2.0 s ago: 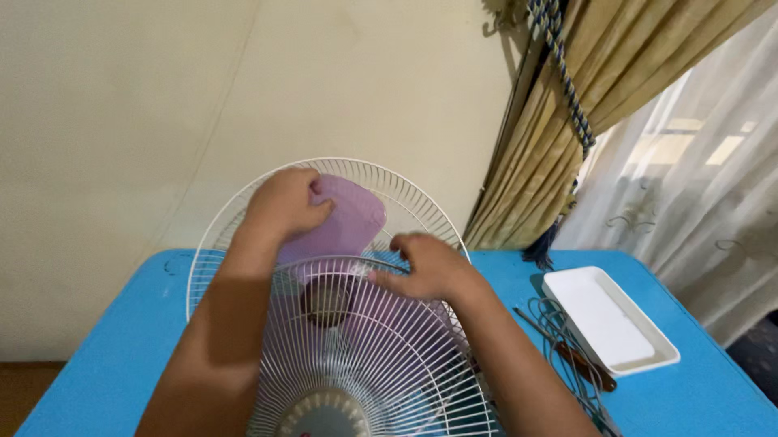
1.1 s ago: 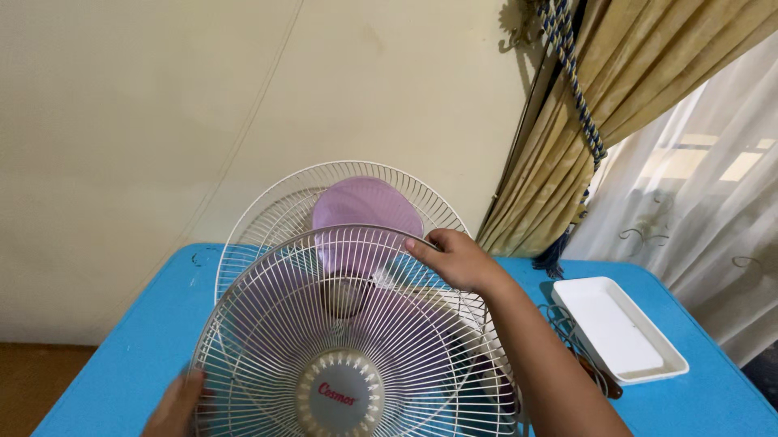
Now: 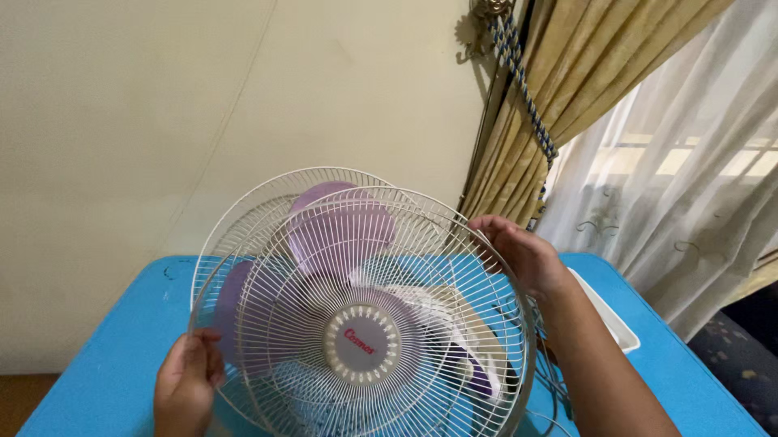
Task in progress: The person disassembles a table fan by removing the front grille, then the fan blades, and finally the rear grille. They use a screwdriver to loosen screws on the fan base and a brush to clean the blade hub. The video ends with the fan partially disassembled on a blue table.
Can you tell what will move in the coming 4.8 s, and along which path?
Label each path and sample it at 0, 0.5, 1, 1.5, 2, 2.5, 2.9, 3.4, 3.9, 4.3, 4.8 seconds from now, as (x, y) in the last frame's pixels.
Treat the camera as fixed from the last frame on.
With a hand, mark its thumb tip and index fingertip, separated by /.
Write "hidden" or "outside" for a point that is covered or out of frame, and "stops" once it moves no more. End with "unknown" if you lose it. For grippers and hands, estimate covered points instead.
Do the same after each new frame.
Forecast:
white wire front fan grille with logo: (361, 344) (367, 343) (359, 351) (375, 354) (398, 355) (420, 347) (424, 343) (407, 321) (365, 317) (338, 336) (334, 336)
thin grey grille retaining ring: (368, 340) (327, 352) (331, 322) (262, 274) (155, 327) (56, 400) outside outside (85, 415) (78, 426) (78, 426)
left hand: (193, 339)/(218, 339) (151, 376)/(176, 389) (184, 407)/(212, 407) (191, 425)/(220, 417) outside outside outside outside outside outside (248, 421)/(196, 409)
right hand: (507, 225)/(471, 225) (466, 252)/(463, 231) (455, 258)/(454, 239) (458, 290)/(481, 243) (484, 287)/(498, 252) (507, 279)/(517, 245) (504, 272)/(514, 240) (471, 242)/(482, 211) (416, 221)/(426, 197) (387, 224)/(408, 211) (372, 229)/(396, 212)

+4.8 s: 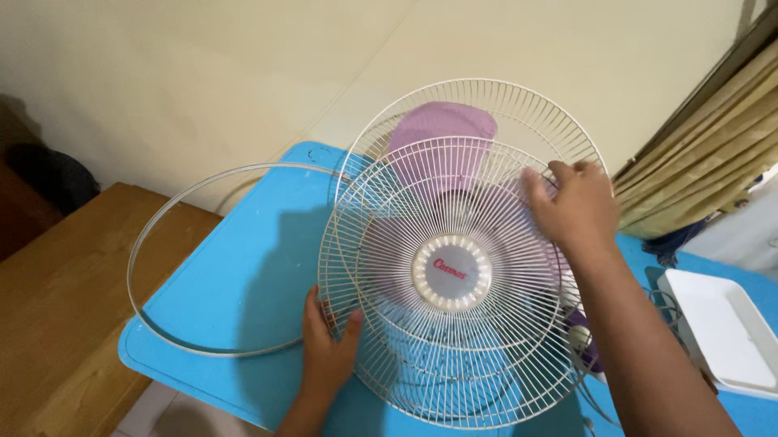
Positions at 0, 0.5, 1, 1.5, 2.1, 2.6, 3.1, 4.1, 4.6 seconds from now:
white wire front fan grille with logo: (451, 272) (449, 286) (440, 293) (422, 264) (417, 261) (420, 260) (427, 262) (423, 260) (418, 265)
thin grey grille retaining ring: (255, 257) (255, 257) (255, 257) (255, 257) (255, 257) (255, 257) (266, 258) (287, 230) (285, 226)
left hand: (357, 314)/(317, 287) (334, 306)/(310, 293) (299, 315)/(310, 336) (291, 312)/(302, 331) (300, 313)/(295, 300) (232, 295)/(207, 288) (192, 317)/(144, 292) (246, 280)/(197, 250) (253, 285)/(223, 260)
right hand: (528, 177)/(558, 167) (435, 251)/(461, 181) (560, 379)/(583, 370) (430, 332)/(495, 274) (363, 383)/(369, 285) (363, 379)/(379, 288) (354, 367)/(367, 289) (353, 359)/(364, 290) (368, 361)/(378, 297)

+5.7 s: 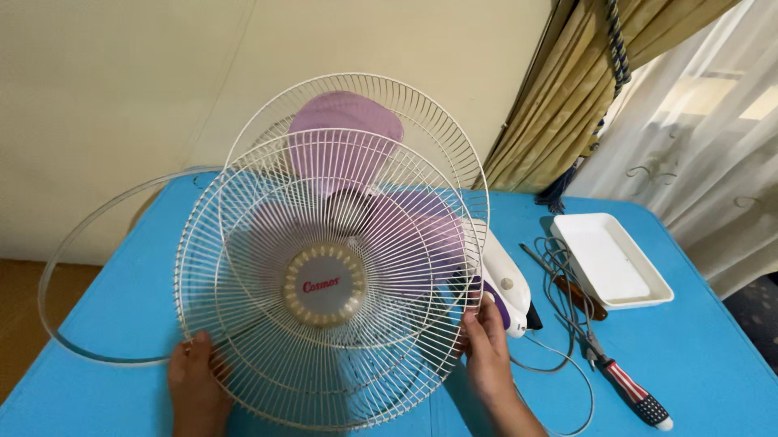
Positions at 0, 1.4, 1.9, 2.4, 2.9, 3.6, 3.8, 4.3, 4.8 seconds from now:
white wire front fan grille with logo: (323, 285) (367, 278) (353, 278) (300, 273) (256, 293) (122, 274) (123, 265) (99, 258) (78, 254)
table fan with purple blades: (349, 211) (349, 211) (349, 211) (349, 211) (349, 211) (356, 206) (355, 205) (392, 220) (421, 237)
left hand: (201, 337)/(210, 343) (190, 323)/(220, 301) (198, 317)/(236, 302) (132, 312)/(176, 300) (106, 354)/(130, 330) (76, 375)/(107, 347) (76, 377)/(105, 348) (17, 417)/(54, 369) (24, 429)/(49, 372)
right hand: (468, 314)/(467, 293) (514, 314)/(513, 279) (533, 292)/(502, 277) (488, 253)/(457, 264) (483, 277)/(475, 270) (459, 283)/(470, 244) (464, 270)/(467, 243) (507, 278)/(509, 255) (537, 298)/(536, 268)

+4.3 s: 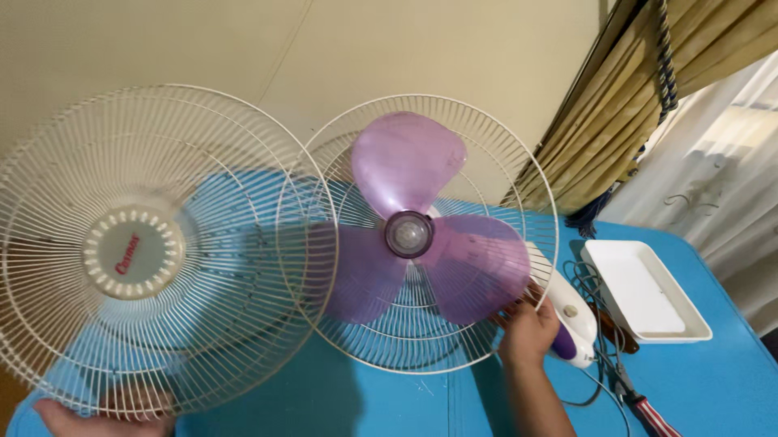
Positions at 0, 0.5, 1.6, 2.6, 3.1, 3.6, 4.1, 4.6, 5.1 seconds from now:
white wire front fan grille with logo: (132, 252) (113, 247) (210, 241) (239, 243) stops
table fan with purple blades: (408, 234) (436, 253) (444, 260) (439, 253) (438, 247) (444, 260) stops
left hand: (43, 397)/(78, 354) (47, 410)/(74, 356) (111, 369)/(139, 350) (268, 330)/(225, 304) (409, 300)/(402, 258) (453, 283)/(445, 256) (456, 272)/(440, 263) (450, 279)/(451, 259) (456, 273)/(450, 261)
right hand: (521, 300)/(523, 277) (550, 323)/(551, 293) (562, 324)/(561, 294) (397, 335)/(392, 296) (442, 306)/(446, 284) (441, 305)/(468, 268) stops

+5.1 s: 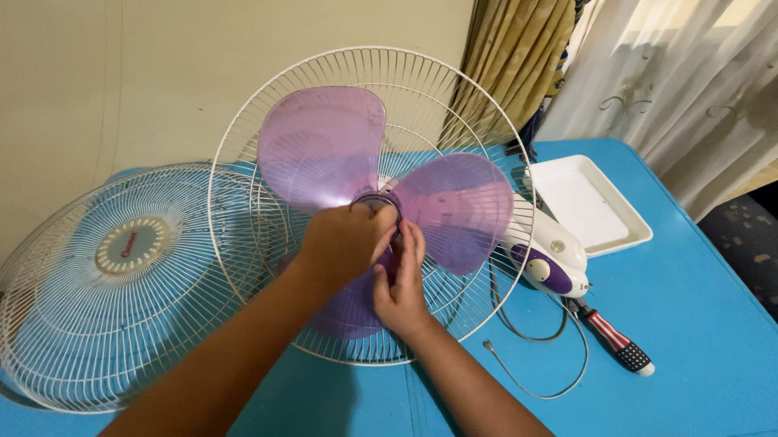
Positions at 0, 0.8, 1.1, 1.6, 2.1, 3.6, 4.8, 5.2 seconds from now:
table fan with purple blades: (374, 218) (372, 221) (368, 218) (368, 217) (368, 225) (379, 203) (375, 177) (365, 168)
left hand: (390, 230)/(381, 220) (383, 247)/(367, 222) (385, 231)/(363, 222) (386, 212)/(358, 219) (317, 302)/(244, 286) (343, 231)/(293, 204) (373, 319)/(376, 302) (368, 315)/(358, 295)
right hand: (383, 266)/(407, 221) (376, 275)/(386, 258) (368, 275)/(377, 247) (366, 270)/(385, 237) (516, 267)/(545, 247) (525, 295)/(528, 287) (491, 326)/(535, 280) (478, 339)/(530, 295)

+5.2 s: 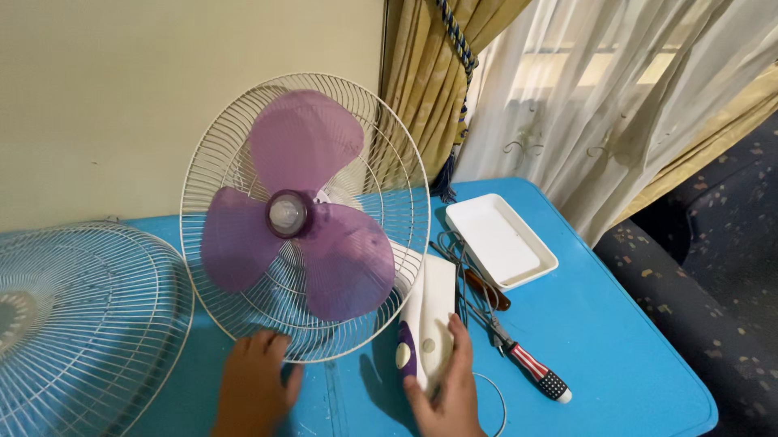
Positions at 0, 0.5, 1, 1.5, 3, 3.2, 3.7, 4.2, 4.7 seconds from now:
table fan with purple blades: (289, 214) (285, 219) (285, 217) (294, 222) (296, 220) (300, 229) (305, 233) (313, 242) (312, 248)
black cleaning brush: hidden (460, 319) (460, 319) (460, 319) (471, 320) (483, 318) (503, 306) (563, 308) (380, 170)
left hand: (300, 365)/(288, 346) (408, 353)/(378, 314) (403, 310)/(398, 310) (400, 329)/(401, 324) (381, 348)/(380, 341) (405, 350)/(403, 342) (419, 347)/(414, 340) (446, 368)/(438, 328) (321, 267)/(300, 227)
right hand: (412, 376)/(455, 325) (441, 342)/(428, 319) (436, 347)/(428, 325) (435, 347)/(437, 324) (487, 341)/(474, 319) (486, 330)/(486, 316) (508, 314)/(511, 300) (587, 329)/(591, 318) (397, 195)/(398, 167)

